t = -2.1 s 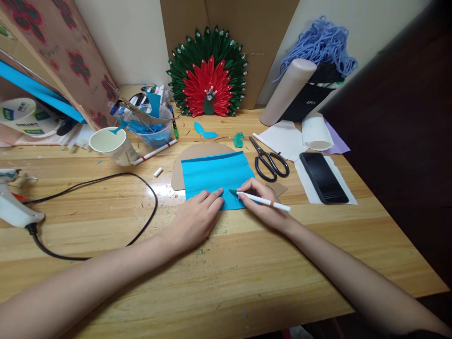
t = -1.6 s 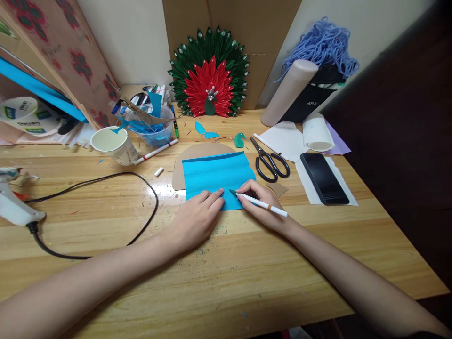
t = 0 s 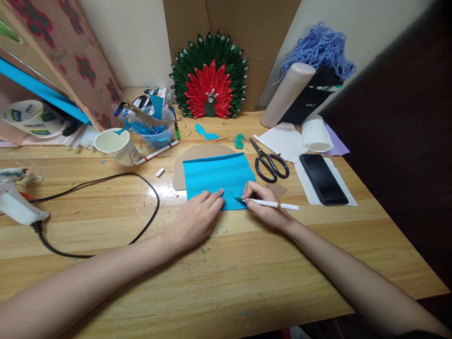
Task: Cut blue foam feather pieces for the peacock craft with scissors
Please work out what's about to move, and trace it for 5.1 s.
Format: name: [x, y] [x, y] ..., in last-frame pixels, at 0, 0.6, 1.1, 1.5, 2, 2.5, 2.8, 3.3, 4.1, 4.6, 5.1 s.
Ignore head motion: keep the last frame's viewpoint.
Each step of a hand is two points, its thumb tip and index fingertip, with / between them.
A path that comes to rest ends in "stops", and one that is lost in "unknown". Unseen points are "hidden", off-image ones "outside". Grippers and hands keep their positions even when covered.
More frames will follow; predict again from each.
blue foam sheet: [218, 181] [206, 184] [206, 184] [206, 183] [206, 182] [206, 183] [206, 183] [206, 183] [202, 184] stops
left hand: [216, 211]/[223, 205] [218, 209]/[215, 209] [232, 236]/[237, 206] [236, 241]/[238, 207] [236, 242]/[239, 207] [236, 242]/[238, 207] [236, 246]/[239, 207] [236, 249]/[239, 207] [236, 239]/[242, 203] [237, 245]/[244, 206] [237, 245]/[244, 207]
right hand: [245, 200]/[248, 201] [242, 195]/[245, 197] [240, 195]/[241, 194] [239, 197]/[241, 198] [240, 197]/[243, 197] [242, 196]/[245, 197] [243, 197]/[245, 197] [246, 197]/[250, 198] [245, 191]/[246, 190] [244, 197]/[246, 197] [245, 194]/[247, 195]

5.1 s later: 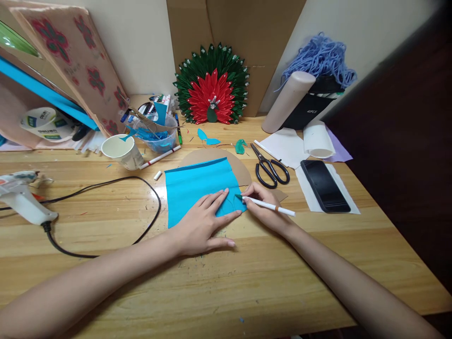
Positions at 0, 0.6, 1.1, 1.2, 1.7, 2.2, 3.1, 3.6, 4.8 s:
white marker with green tip: [265, 204] [267, 205] [271, 203] [273, 203] [277, 202] [263, 210] [234, 207] stops
right hand: [244, 199]/[246, 200] [247, 200]/[249, 201] [249, 199]/[252, 201] [250, 199]/[255, 202] [252, 198]/[254, 202] [247, 198]/[237, 195] [217, 201]/[218, 201] [217, 201]/[218, 201] [219, 200]/[221, 203]

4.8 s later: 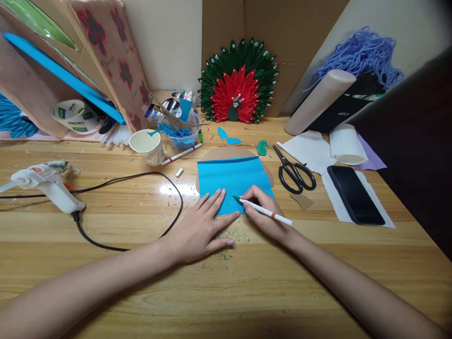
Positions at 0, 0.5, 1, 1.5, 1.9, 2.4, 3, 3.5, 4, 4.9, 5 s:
white marker with green tip: [263, 210] [264, 208] [271, 210] [262, 207] [259, 210] [261, 213] [270, 210] [271, 209] [266, 209] [285, 193] [286, 190]
blue foam sheet: hidden hidden hidden [233, 186] [233, 186] [233, 186] [233, 186] [234, 186] [234, 187] [241, 190] [242, 189]
right hand: [244, 201]/[245, 204] [245, 200]/[246, 202] [249, 205]/[253, 208] [243, 199]/[242, 200] [240, 204]/[239, 206] [242, 211]/[243, 214] [248, 208]/[252, 212] [249, 207]/[254, 212] [245, 209]/[249, 214] [266, 191]/[267, 198] [266, 186]/[266, 194]

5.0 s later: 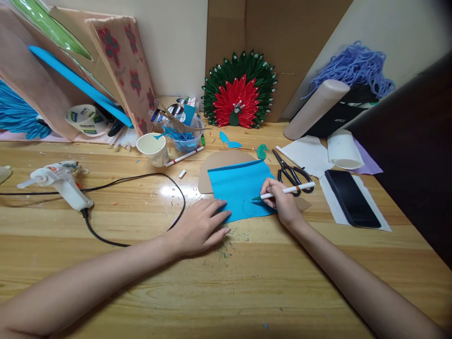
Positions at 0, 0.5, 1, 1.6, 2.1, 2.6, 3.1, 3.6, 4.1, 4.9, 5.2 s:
white marker with green tip: [283, 192] [263, 214] [262, 217] [263, 220] [266, 212] [267, 218] [267, 216] [275, 214] [263, 213] [269, 210] [264, 212]
left hand: [228, 231]/[232, 214] [227, 231]/[234, 220] [227, 231]/[232, 222] [227, 228]/[228, 217] [224, 221]/[228, 216] stops
right hand: [265, 188]/[265, 195] [242, 208]/[243, 207] [242, 210]/[243, 210] [242, 215]/[244, 215] [244, 205]/[247, 207] [247, 210]/[248, 211] [247, 209]/[248, 210] [252, 209]/[258, 214] [243, 206]/[245, 208] [246, 206]/[250, 210] [245, 206]/[247, 208]

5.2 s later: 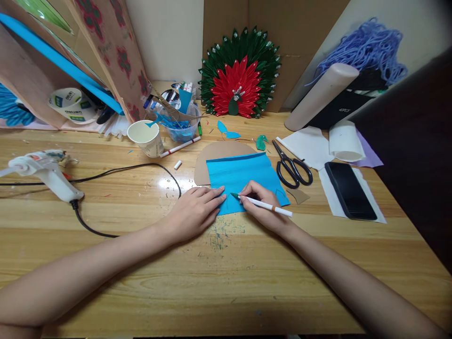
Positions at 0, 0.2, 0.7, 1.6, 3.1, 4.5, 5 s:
white marker with green tip: [261, 204] [266, 207] [272, 206] [262, 213] [302, 198] [249, 207] [247, 210]
left hand: [219, 211]/[230, 199] [219, 211]/[229, 199] [219, 211]/[230, 199] [219, 211]/[229, 199] [219, 211]/[229, 197] [218, 208]/[223, 190] [218, 207]/[222, 190]
right hand: [241, 198]/[243, 200] [245, 200]/[248, 202] [249, 203]/[255, 207] [241, 210]/[245, 214] [280, 180]/[281, 183] [236, 205]/[234, 203] [235, 208]/[233, 206]

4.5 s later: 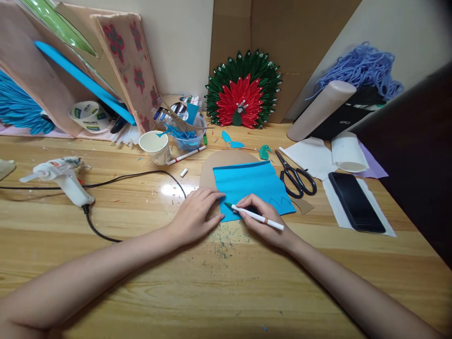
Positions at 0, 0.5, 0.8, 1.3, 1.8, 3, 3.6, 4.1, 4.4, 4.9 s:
white marker with green tip: [254, 216] [252, 218] [252, 221] [253, 216] [254, 216] [253, 217] [256, 220] [255, 221] [259, 221] [266, 213]
right hand: [241, 213]/[239, 211] [240, 216]/[238, 214] [241, 219]/[238, 219] [241, 211]/[238, 209] [241, 211]/[239, 210] [240, 215]/[237, 213] [240, 218]/[239, 221] [240, 220]/[239, 222] [241, 221]/[242, 223] [249, 208]/[250, 211]

